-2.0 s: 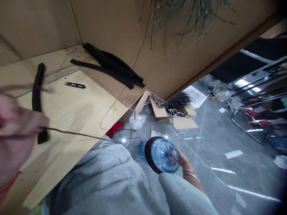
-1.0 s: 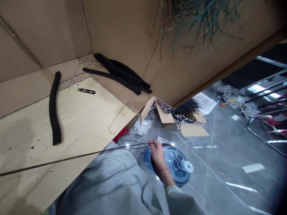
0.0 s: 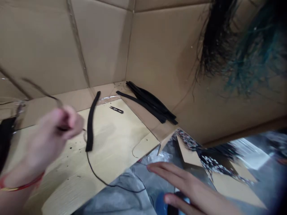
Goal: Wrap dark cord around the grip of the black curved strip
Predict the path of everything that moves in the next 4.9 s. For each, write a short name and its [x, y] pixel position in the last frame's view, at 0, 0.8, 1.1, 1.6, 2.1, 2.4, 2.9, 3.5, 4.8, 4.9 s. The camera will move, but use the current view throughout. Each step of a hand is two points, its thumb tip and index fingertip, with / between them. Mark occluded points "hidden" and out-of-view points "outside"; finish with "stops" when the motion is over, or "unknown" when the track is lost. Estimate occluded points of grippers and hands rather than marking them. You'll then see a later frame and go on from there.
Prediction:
black curved strip: [91, 121] [91, 121] [93, 125] [69, 98] [60, 96] [44, 96] [53, 89] [51, 93] [61, 93] [60, 93]
dark cord: [99, 178] [114, 93] [112, 93] [116, 93] [107, 96] [97, 100] [99, 97] [102, 97] [101, 100] [108, 97]
left hand: [75, 110]/[81, 127] [95, 96]/[95, 98] [98, 109]/[96, 110] [82, 86]/[85, 84] [80, 89]/[83, 86] [54, 72]/[53, 76] [63, 81]/[54, 69] [62, 75]/[50, 72] [80, 84]/[83, 84] [77, 83]/[80, 85]
right hand: [166, 196]/[150, 168] [105, 55]/[99, 59] [100, 60]/[99, 73] [101, 67]/[102, 72] [88, 72]/[92, 77] [78, 82]/[82, 89] [81, 76]/[85, 84] [82, 75]/[86, 82] [86, 67]/[86, 70] [90, 70]/[89, 72]

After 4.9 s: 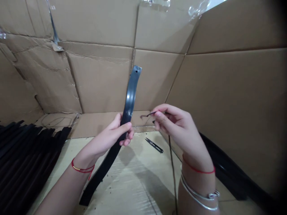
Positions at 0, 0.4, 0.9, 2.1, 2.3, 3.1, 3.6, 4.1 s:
black curved strip: [122, 134] [127, 138] [129, 137] [129, 127] [133, 121] [139, 150] [109, 139] [117, 111]
dark cord: [171, 152] [165, 161] [163, 162] [162, 160] [155, 159] [171, 158] [175, 156] [137, 153]
left hand: [134, 122]/[133, 122] [131, 121]/[136, 133] [133, 121]/[137, 135] [132, 120]/[134, 130] [133, 123]/[136, 136] [144, 155]/[139, 157] [124, 135]/[120, 140] [121, 111]/[116, 118]
right hand: [152, 113]/[149, 114] [142, 122]/[142, 127] [141, 122]/[138, 127] [138, 121]/[139, 127] [135, 127]/[141, 129] [147, 121]/[156, 122] [154, 126]/[160, 130] [131, 122]/[151, 139]

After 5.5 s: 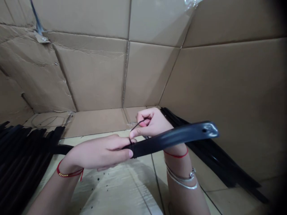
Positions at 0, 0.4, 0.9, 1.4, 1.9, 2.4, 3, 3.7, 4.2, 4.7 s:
black curved strip: [135, 150] [108, 151] [88, 137] [100, 121] [101, 111] [114, 113] [115, 112] [123, 114] [126, 114] [126, 113]
dark cord: [153, 162] [166, 156] [154, 149] [127, 137] [140, 122] [124, 154] [134, 155] [142, 157] [142, 160] [144, 157]
left hand: [133, 153]/[131, 161] [128, 149]/[125, 157] [111, 132]/[110, 140] [113, 114]/[109, 119] [103, 106]/[108, 116] [117, 110]/[118, 123] [118, 110]/[117, 121] [129, 117]/[117, 110] [122, 117]/[123, 116] [121, 120]/[126, 124]
right hand: [127, 141]/[148, 127] [150, 135]/[157, 138] [151, 128]/[159, 134] [132, 142]/[159, 150] [137, 120]/[151, 130] [127, 115]/[119, 102] [117, 114]/[116, 113] [129, 109]/[130, 115] [129, 110]/[131, 117] [128, 108]/[132, 114]

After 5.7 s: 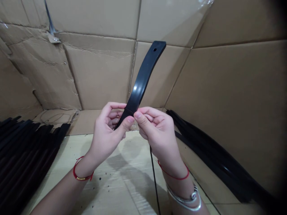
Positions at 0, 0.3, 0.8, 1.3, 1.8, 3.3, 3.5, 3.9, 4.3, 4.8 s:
black curved strip: [128, 112] [130, 113] [128, 113] [128, 116] [128, 114] [126, 114] [128, 114] [128, 112] [122, 121] [131, 127]
dark cord: [152, 158] [156, 159] [150, 159] [149, 158] [147, 158] [145, 158] [146, 160] [145, 162] [147, 160] [153, 160]
left hand: [137, 121]/[127, 108] [139, 126]/[126, 112] [130, 112]/[124, 113] [137, 120]/[123, 115] [128, 112]/[126, 119] [135, 118]/[122, 117] [131, 116]/[123, 116] [127, 117]/[126, 115] [117, 109]/[120, 118] [134, 116]/[156, 151]
right hand: [133, 113]/[135, 116] [136, 113]/[136, 118] [133, 114]/[133, 119] [135, 110]/[135, 115] [133, 111]/[133, 115] [129, 112]/[129, 115] [129, 113]/[128, 112] [129, 114]/[129, 111] [133, 113]/[129, 111] [130, 115]/[130, 121]

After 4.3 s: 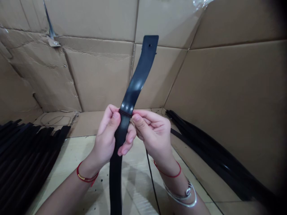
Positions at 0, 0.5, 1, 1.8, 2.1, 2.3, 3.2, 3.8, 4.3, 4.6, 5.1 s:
black curved strip: [123, 122] [132, 127] [132, 123] [132, 121] [127, 120] [131, 124] [138, 126] [129, 120] [135, 120] [136, 121] [136, 115]
dark cord: [148, 160] [154, 159] [168, 164] [154, 163] [155, 161] [159, 160] [164, 160] [157, 161] [160, 162] [168, 159] [160, 161]
left hand: [118, 110]/[121, 119] [134, 117]/[156, 151] [125, 113]/[137, 128] [142, 124]/[138, 119] [126, 112]/[133, 123] [124, 116]/[138, 139] [129, 121]/[147, 143] [124, 113]/[134, 128] [140, 123]/[140, 126] [131, 120]/[142, 128] [134, 117]/[132, 118]
right hand: [133, 114]/[130, 112] [131, 116]/[131, 122] [139, 117]/[134, 124] [133, 111]/[128, 118] [133, 115]/[128, 120] [136, 122]/[123, 116] [143, 116]/[130, 115] [136, 116]/[130, 114] [138, 111]/[137, 119] [148, 112]/[137, 115] [137, 113]/[132, 114]

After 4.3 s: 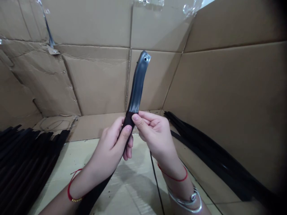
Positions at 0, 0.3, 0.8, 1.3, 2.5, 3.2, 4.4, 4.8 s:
black curved strip: [130, 122] [130, 123] [130, 117] [129, 119] [130, 118] [124, 127] [117, 118] [117, 120]
dark cord: [152, 161] [158, 159] [151, 161] [149, 159] [149, 158] [145, 160] [148, 162] [147, 164]
left hand: [134, 125]/[135, 128] [125, 122]/[135, 130] [127, 119]/[128, 120] [124, 118]/[128, 127] [127, 119]/[134, 124] [122, 121]/[124, 119] [113, 111]/[112, 112] [113, 112]/[113, 115]
right hand: [131, 114]/[131, 122] [140, 115]/[130, 118] [130, 116]/[125, 116] [130, 116]/[126, 119] [129, 118]/[126, 117] [124, 123]/[128, 135] [126, 121]/[120, 111] [123, 121]/[122, 128]

